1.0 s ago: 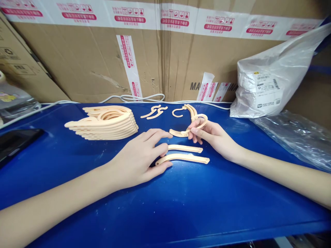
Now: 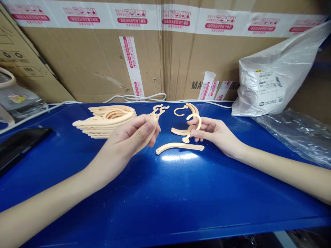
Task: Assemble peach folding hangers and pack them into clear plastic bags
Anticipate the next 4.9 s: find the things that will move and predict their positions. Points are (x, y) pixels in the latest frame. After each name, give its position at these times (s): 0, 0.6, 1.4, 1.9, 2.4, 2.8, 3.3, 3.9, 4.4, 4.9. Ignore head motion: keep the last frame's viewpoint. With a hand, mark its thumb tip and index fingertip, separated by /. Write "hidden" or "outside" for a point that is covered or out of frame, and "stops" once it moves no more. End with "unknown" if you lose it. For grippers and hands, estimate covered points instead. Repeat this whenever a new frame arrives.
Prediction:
peach hanger hook: (199, 124) (195, 125) (194, 123) (194, 122) (192, 124) (192, 125) (192, 125) (193, 125) stops
peach hanger arm: (151, 127) (152, 139) (157, 137) (165, 141) (167, 143) (166, 143) (166, 143) (165, 143) stops
left hand: (155, 121)/(158, 137) (168, 141)/(164, 143) (166, 140)/(171, 140) (169, 144)/(175, 142) (167, 145)/(179, 142) (162, 146)/(179, 142) (162, 146)/(178, 143) (163, 145)/(176, 144) stops
right hand: (190, 134)/(186, 125) (189, 134)/(185, 115) stops

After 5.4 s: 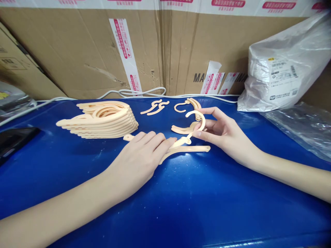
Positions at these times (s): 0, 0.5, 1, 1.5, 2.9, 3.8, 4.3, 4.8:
peach hanger hook: (203, 122) (190, 110) (170, 112) (171, 111) (165, 127) (171, 129) (169, 128) (174, 132)
peach hanger arm: (157, 145) (157, 141) (159, 147) (155, 150) (141, 171) stops
peach hanger arm: (184, 149) (184, 149) (186, 144) (195, 136) (191, 150) (190, 155) (190, 160) (190, 156)
left hand: (160, 147)/(174, 141) (160, 143)/(169, 136) (169, 151)/(172, 142) (166, 154)/(170, 134) (173, 142)/(174, 159) (171, 151)/(175, 151) (173, 152)/(176, 150) (172, 147)/(177, 150)
right hand: (193, 133)/(194, 115) (190, 141)/(186, 122) (191, 144)/(189, 146) (195, 143)/(191, 139) (190, 155)/(185, 145) (189, 157)/(185, 147) (189, 164)/(189, 153) (190, 159)/(188, 149)

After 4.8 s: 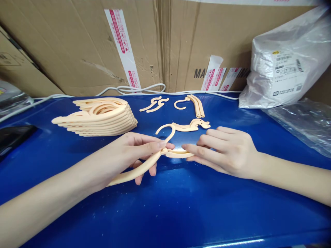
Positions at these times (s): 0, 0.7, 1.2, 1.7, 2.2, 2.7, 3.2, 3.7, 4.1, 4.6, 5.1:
peach hanger hook: (173, 129) (177, 134) (171, 125) (175, 129) (176, 125) (175, 124) (178, 124) (179, 126) (182, 130) (186, 132) (186, 130)
peach hanger arm: (138, 172) (138, 172) (138, 173) (140, 175) (141, 170) (142, 166) (142, 164) (142, 165) (134, 161) (134, 158) (130, 157)
peach hanger arm: (190, 154) (192, 150) (190, 152) (190, 157) (190, 160) (191, 159) (190, 158) (190, 157) (192, 155) (194, 146) (191, 139)
left hand: (171, 144)/(176, 148) (172, 154)/(176, 145) (167, 151)/(170, 144) (173, 158)/(172, 158) (171, 158)/(170, 156) (170, 156)/(171, 154) (169, 154)/(172, 150) (169, 154)/(171, 156) (173, 159)/(158, 166) (172, 162)/(155, 164) (173, 167)/(156, 168)
right hand: (190, 157)/(187, 146) (191, 154)/(188, 144) (190, 154)/(186, 145) (190, 157)/(186, 149) (189, 165)/(187, 152) (188, 164)/(188, 152) (188, 163)/(188, 152) (188, 163)/(187, 152) (187, 163)/(194, 155) (188, 155)/(191, 136) (193, 160)/(180, 145)

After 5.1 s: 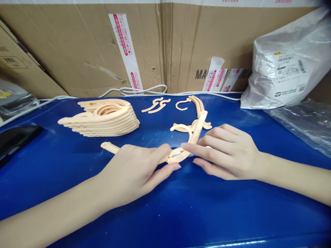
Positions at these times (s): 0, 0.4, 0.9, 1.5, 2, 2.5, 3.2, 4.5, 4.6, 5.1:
peach hanger hook: (189, 131) (187, 132) (187, 135) (185, 141) (183, 142) (183, 142) (192, 133) (207, 115) (212, 109) (207, 115)
peach hanger arm: (136, 157) (136, 159) (180, 174) (186, 159) (188, 158) (186, 156) (193, 156) (203, 131) (207, 125) (206, 134)
peach hanger arm: (194, 139) (192, 141) (193, 129) (188, 134) (187, 136) (189, 135) (198, 124) (214, 110) (217, 105) (214, 108)
small peach hanger clip: (185, 129) (185, 129) (185, 129) (185, 129) (185, 129) (185, 129) (185, 129) (185, 129) (185, 129) (191, 125)
left hand: (177, 166)/(160, 167) (178, 170)/(162, 169) (179, 178)/(170, 177) (173, 161)/(176, 156) (171, 157)/(169, 157) (170, 157)/(169, 157) (174, 160)/(166, 161) (178, 136)/(174, 137) (181, 129)/(177, 130) (196, 128)/(196, 124)
right hand: (196, 160)/(183, 146) (194, 162)/(183, 146) (191, 147)/(197, 143) (197, 137)/(192, 134) (195, 137)/(189, 137) (191, 165)/(189, 153) (195, 155)/(193, 155) (201, 132)/(197, 128) (206, 127)/(201, 124) (203, 136)/(198, 131)

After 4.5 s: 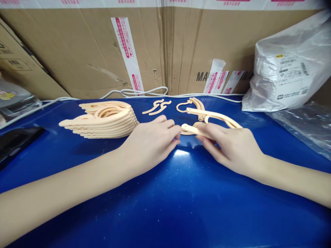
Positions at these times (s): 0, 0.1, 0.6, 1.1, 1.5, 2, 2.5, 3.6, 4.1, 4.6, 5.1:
peach hanger hook: (207, 118) (213, 113) (208, 119) (206, 121) (205, 123) (200, 125) (197, 128) (196, 132) (196, 134) (197, 133) (194, 136)
peach hanger arm: (204, 135) (207, 129) (206, 139) (206, 144) (207, 143) (203, 145) (201, 147) (199, 157) (197, 162) stops
peach hanger arm: (215, 114) (218, 109) (215, 113) (213, 114) (214, 116) (208, 119) (204, 122) (203, 124) (203, 125) (204, 124) (200, 128)
small peach hanger clip: (187, 133) (187, 133) (191, 128) (189, 123) (173, 123) (172, 137) (172, 146) (172, 155) (171, 161) (172, 162) (174, 162)
left hand: (178, 140)/(174, 141) (182, 133)/(178, 133) (196, 131)/(197, 127) (194, 124)/(191, 127) (170, 127)/(168, 134) (165, 142)/(167, 145) (162, 148)/(164, 151) (173, 159)/(167, 165) (183, 169)/(163, 169) (183, 169)/(163, 170) (178, 165)/(163, 167)
right hand: (201, 136)/(197, 131) (206, 132)/(202, 128) (203, 141)/(198, 135) (202, 146)/(198, 142) (203, 145)/(199, 141) (198, 147)/(194, 143) (195, 150)/(192, 147) (194, 161)/(193, 153) (196, 165)/(192, 155) (197, 166)/(193, 155) (195, 167)/(191, 156)

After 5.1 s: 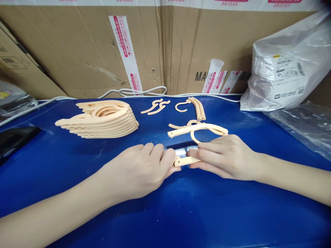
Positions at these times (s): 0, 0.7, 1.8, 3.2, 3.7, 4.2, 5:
peach hanger hook: (192, 134) (191, 135) (195, 134) (190, 138) (191, 136) (191, 134) (186, 135)
peach hanger arm: (198, 160) (196, 159) (196, 161) (197, 159) (197, 160) (196, 161) (192, 154)
peach hanger arm: (199, 127) (198, 127) (202, 125) (196, 131) (197, 129) (197, 126) (188, 126)
small peach hanger clip: (173, 161) (171, 161) (170, 165) hidden (169, 162) (168, 166) hidden
left hand: (176, 164)/(161, 166) (175, 162)/(160, 164) (180, 167)/(163, 169) (176, 168)/(159, 162) (175, 162)/(160, 164) (176, 165)/(163, 169) (169, 154)/(164, 163)
right hand: (194, 165)/(189, 155) (192, 164)/(185, 155) (195, 163)/(191, 154) (192, 164)/(189, 162) (191, 164)/(188, 160) (191, 166)/(190, 160) (200, 134)/(193, 135)

